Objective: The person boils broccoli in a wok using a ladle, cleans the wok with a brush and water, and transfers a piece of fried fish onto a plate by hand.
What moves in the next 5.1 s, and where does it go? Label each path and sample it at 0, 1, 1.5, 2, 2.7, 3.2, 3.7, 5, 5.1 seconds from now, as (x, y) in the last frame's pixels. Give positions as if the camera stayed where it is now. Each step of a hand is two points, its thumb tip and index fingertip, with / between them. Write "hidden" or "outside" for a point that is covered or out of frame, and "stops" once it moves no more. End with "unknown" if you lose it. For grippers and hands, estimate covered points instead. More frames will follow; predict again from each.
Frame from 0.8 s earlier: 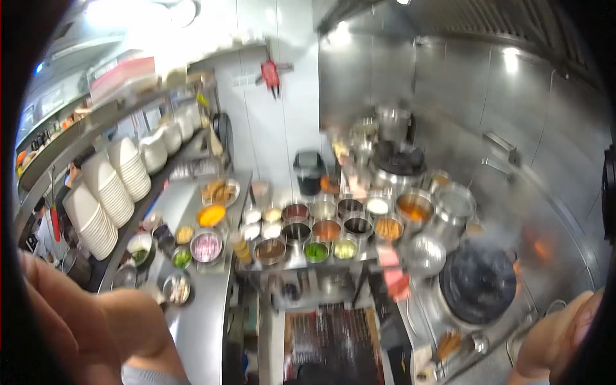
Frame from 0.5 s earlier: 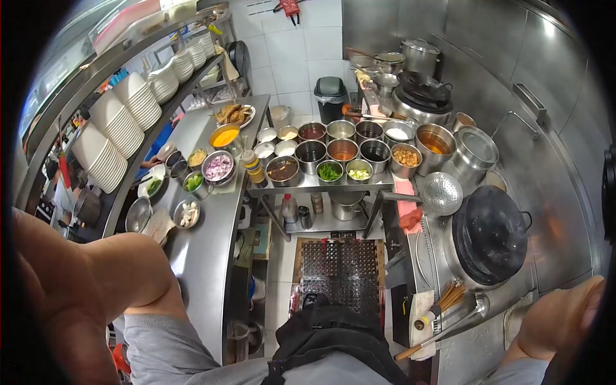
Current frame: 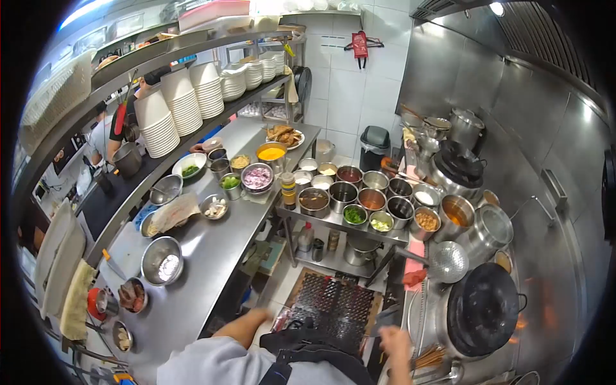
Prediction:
round white plate of fried fish: (285, 137) (285, 137) (271, 134) (257, 132) stops
left hand: (273, 305)/(270, 303) (299, 148)/(298, 151) unknown
right hand: (383, 329)/(385, 334) (364, 241)/(368, 252) unknown

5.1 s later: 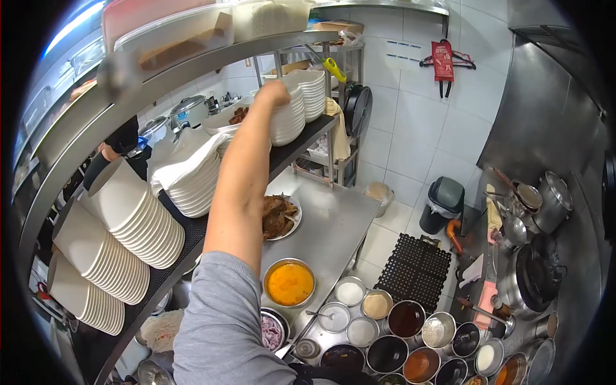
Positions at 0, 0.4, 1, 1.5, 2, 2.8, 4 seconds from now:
square white dish: (277, 91) (320, 91) (354, 275) (360, 290) (359, 292) (354, 283) (361, 313)
butterflied fried fish: hidden hidden hidden (272, 203) (271, 192) (294, 190) (359, 311)

